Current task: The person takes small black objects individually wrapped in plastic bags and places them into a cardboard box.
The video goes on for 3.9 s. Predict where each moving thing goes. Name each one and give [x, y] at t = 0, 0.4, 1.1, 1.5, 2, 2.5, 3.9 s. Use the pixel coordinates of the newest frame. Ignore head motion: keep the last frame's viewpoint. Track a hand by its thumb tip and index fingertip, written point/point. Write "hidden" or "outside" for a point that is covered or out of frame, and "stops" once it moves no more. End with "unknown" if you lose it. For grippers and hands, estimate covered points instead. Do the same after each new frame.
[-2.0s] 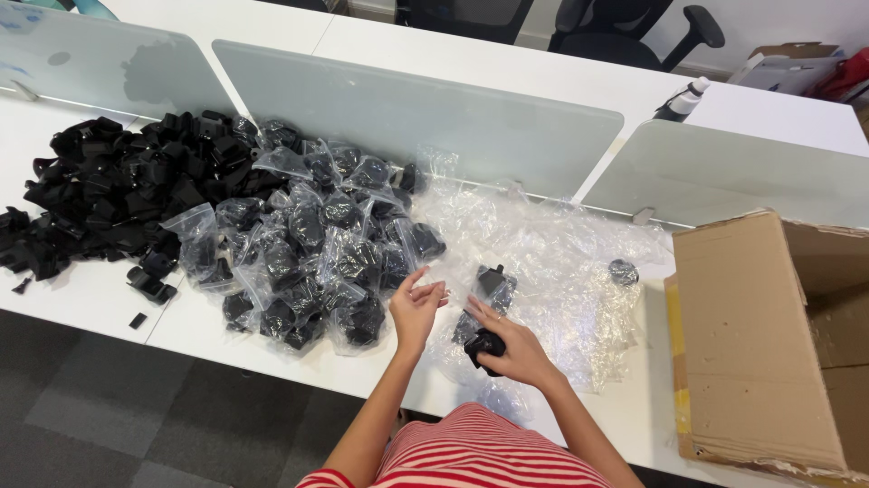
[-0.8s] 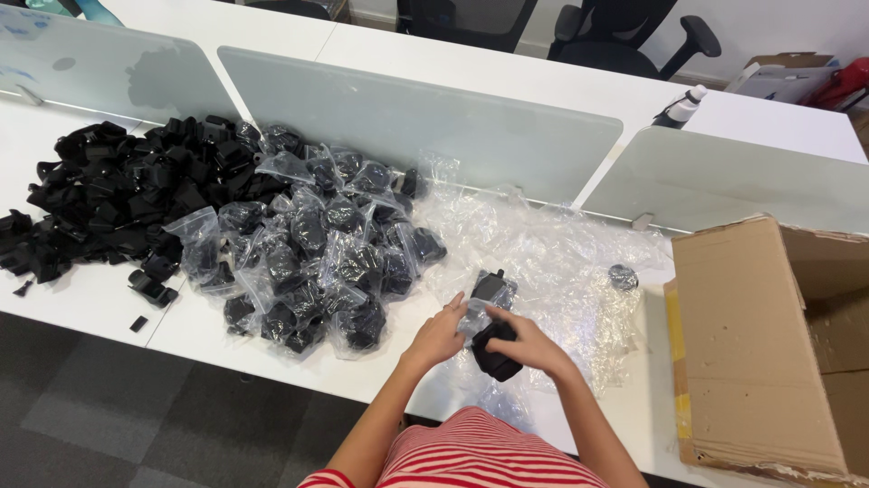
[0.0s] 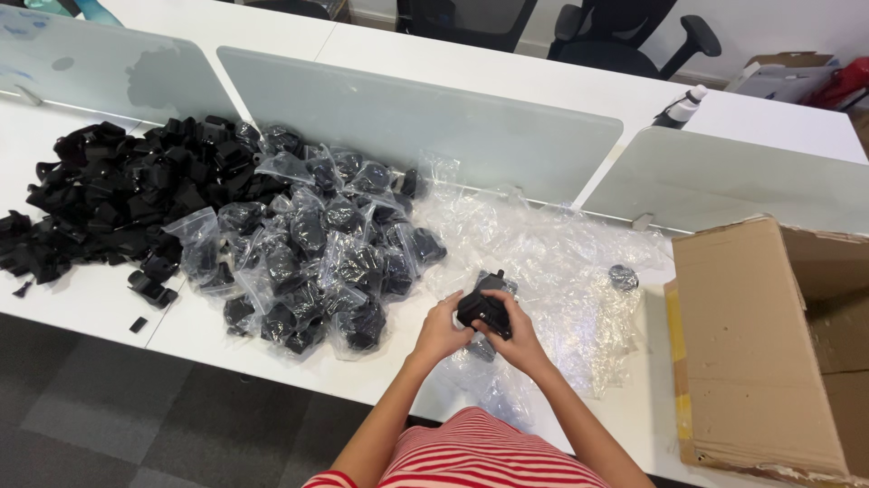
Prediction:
black plastic phone holder: [485, 312] [477, 327] [472, 324] [471, 323] [473, 325] stops
left hand: [468, 330]/[462, 294] [471, 342]/[466, 305] [471, 338]/[470, 301] [460, 328]/[461, 298] [453, 317]/[447, 296] [444, 312]/[445, 305] [443, 314]/[439, 306]
right hand: [475, 326]/[485, 294] [477, 345]/[478, 306] [478, 337]/[473, 322] [473, 340]/[473, 334] [488, 325]/[488, 317] [506, 316]/[514, 307] [506, 314]/[509, 310]

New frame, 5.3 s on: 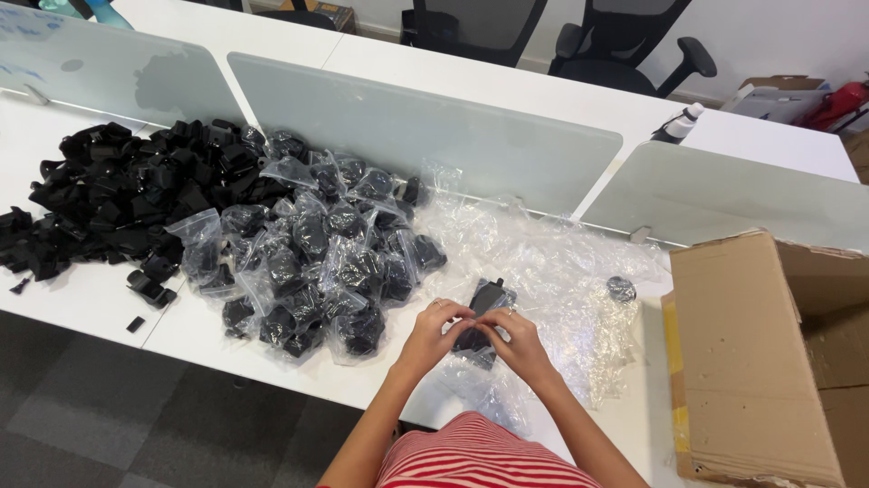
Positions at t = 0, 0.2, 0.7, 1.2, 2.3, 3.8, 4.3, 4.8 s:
black plastic phone holder: [472, 339] [471, 337] [469, 337] [469, 337] [492, 355] [558, 350] [564, 351] [621, 377]
clear zip bag: [472, 342] [471, 341] [469, 341] [469, 341] [492, 354] [557, 348] [564, 351] [622, 375]
left hand: [469, 324]/[469, 314] [468, 323]/[466, 317] [463, 321]/[463, 316] [461, 322]/[459, 316] [490, 347]/[487, 337] [554, 339]/[551, 334] [566, 341]/[565, 337] [616, 360]/[617, 354]
right hand: [481, 329]/[481, 320] [480, 328]/[480, 319] [478, 328]/[475, 319] [477, 329]/[478, 319] [501, 348]/[502, 341] [575, 349]/[578, 345] [576, 351]/[580, 346] [632, 385]/[643, 393]

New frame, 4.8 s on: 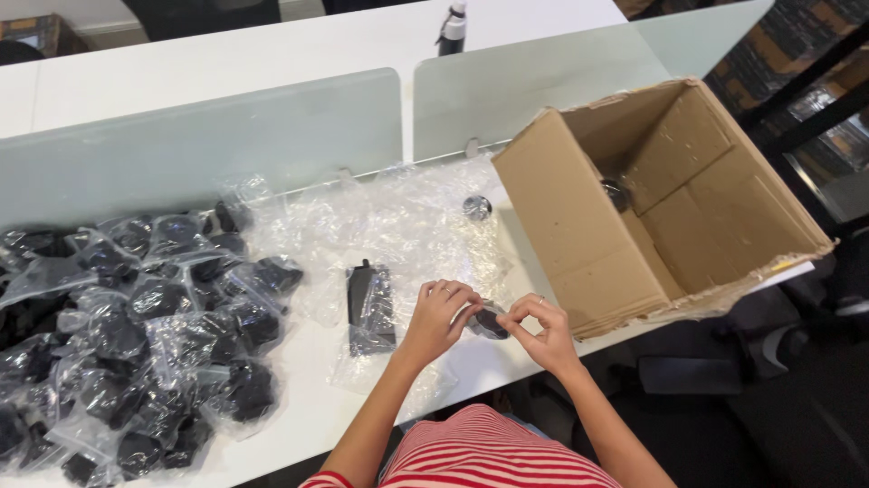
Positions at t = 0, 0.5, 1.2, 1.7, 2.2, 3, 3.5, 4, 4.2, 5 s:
black plastic phone holder: [489, 321] [593, 325] [740, 310] [752, 262] [722, 200] hidden hidden hidden hidden hidden
clear zip bag: [489, 319] [593, 322] [740, 308] [754, 260] [720, 193] hidden hidden hidden hidden hidden
left hand: [478, 309]/[476, 304] [582, 310]/[580, 299] [733, 300]/[739, 287] [757, 233]/[761, 224] [716, 165]/[705, 143] [685, 188]/[668, 161] [684, 188]/[668, 165] [641, 223]/[624, 205] [551, 290]/[533, 278] [381, 483]/[361, 476]
right hand: [502, 321]/[513, 323] [615, 319]/[621, 311] [749, 296]/[762, 290] [732, 270]/[736, 227] [718, 210]/[710, 179] [585, 258]/[580, 253] [584, 256]/[572, 246] [612, 222]/[595, 212] [684, 179]/[672, 159] [397, 446]/[373, 421]

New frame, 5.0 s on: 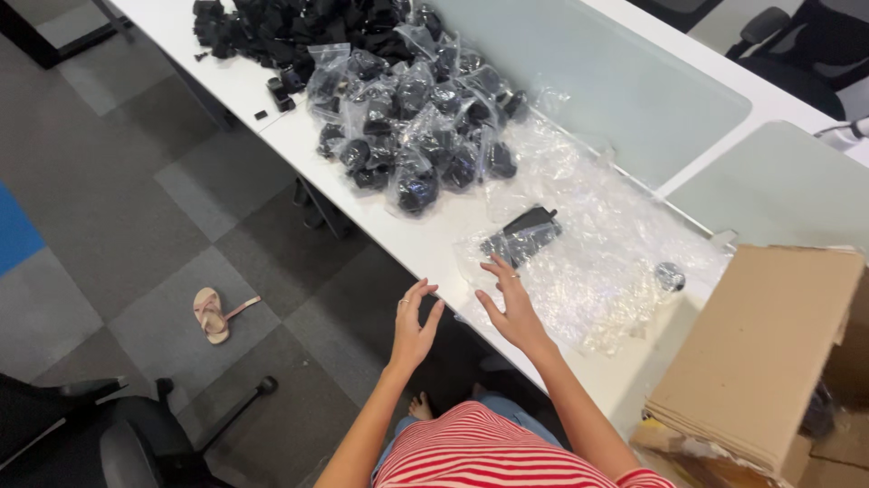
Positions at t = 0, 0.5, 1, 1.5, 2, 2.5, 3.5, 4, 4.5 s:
black plastic phone holder: [428, 138] [428, 138] [428, 138] [428, 138] [418, 147] [436, 164] [458, 201] [477, 243] [474, 254]
clear zip bag: [426, 136] [426, 136] [426, 136] [426, 136] [417, 144] [437, 158] [460, 196] [478, 240] [478, 253]
left hand: [440, 305]/[434, 289] [460, 262]/[454, 244] [484, 252]/[479, 229] [476, 247]/[479, 224] [431, 142]/[425, 113] [431, 143]/[426, 131] [459, 161]/[462, 161] [475, 208]/[476, 210] [484, 223]/[482, 223]
right hand: [478, 293]/[483, 265] [481, 263]/[497, 231] [473, 257]/[481, 225] [480, 251]/[482, 237] [478, 194]/[493, 174] [421, 161]/[442, 121] [455, 185]/[467, 153] [455, 205]/[477, 195] [485, 229]/[486, 227]

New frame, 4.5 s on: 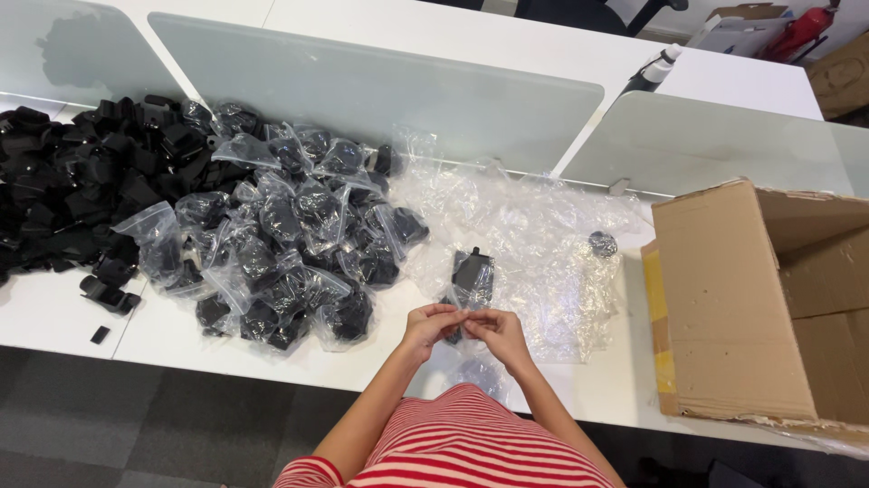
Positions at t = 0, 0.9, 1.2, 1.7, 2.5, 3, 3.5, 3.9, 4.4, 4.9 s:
black plastic phone holder: [455, 329] [471, 328] [474, 327] [471, 327] [467, 325] [471, 321] [466, 319] [490, 306] [493, 303] [484, 292]
clear zip bag: [458, 327] [479, 324] [479, 326] [492, 325] [487, 318] [485, 325] [435, 311] [423, 294] [439, 292] [439, 292]
left hand: [462, 314]/[456, 311] [457, 332]/[467, 303] [469, 335]/[480, 306] [492, 346]/[511, 324] [451, 304]/[461, 308] [453, 309]/[462, 303] [417, 295]/[420, 296] [403, 288]/[390, 284] [418, 294]/[394, 284] [495, 301]/[479, 274]
right hand: [470, 324]/[467, 318] [499, 311]/[488, 304] [471, 330]/[467, 320] [451, 328]/[455, 317] [461, 318]/[464, 307] [460, 330]/[463, 306] [455, 330]/[462, 303] [493, 296]/[492, 291] [496, 293]/[496, 287] [493, 283]/[490, 272]

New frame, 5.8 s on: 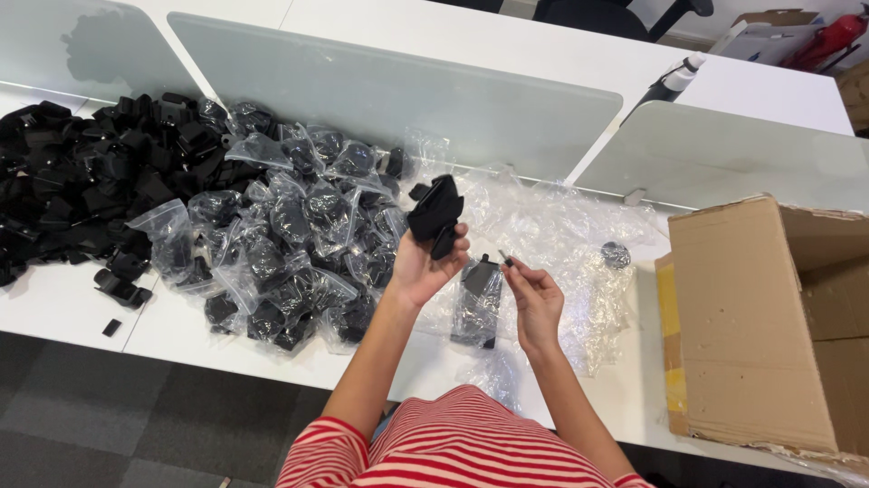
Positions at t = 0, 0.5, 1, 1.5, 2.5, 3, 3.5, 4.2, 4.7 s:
black plastic phone holder: [436, 214] [469, 215] [479, 252] [476, 290] [471, 329] [470, 325] [472, 325] [470, 329] [472, 332]
small screw with black knob: [506, 259] [513, 250] [516, 244] [506, 270] [502, 310] [497, 300] [497, 299] [491, 300] [490, 302]
left hand: [428, 213]/[454, 219] [459, 217]/[444, 212] [481, 247]/[450, 211] [488, 273]/[488, 261] [483, 315]/[481, 302] [476, 302]/[474, 292] stops
right hand: [516, 273]/[520, 271] [521, 263]/[527, 254] [519, 253]/[525, 239] [506, 277]/[507, 265] [506, 300]/[497, 307] [500, 296]/[493, 291] [504, 291]/[496, 292] [491, 308]/[492, 295] [491, 306]/[492, 299]

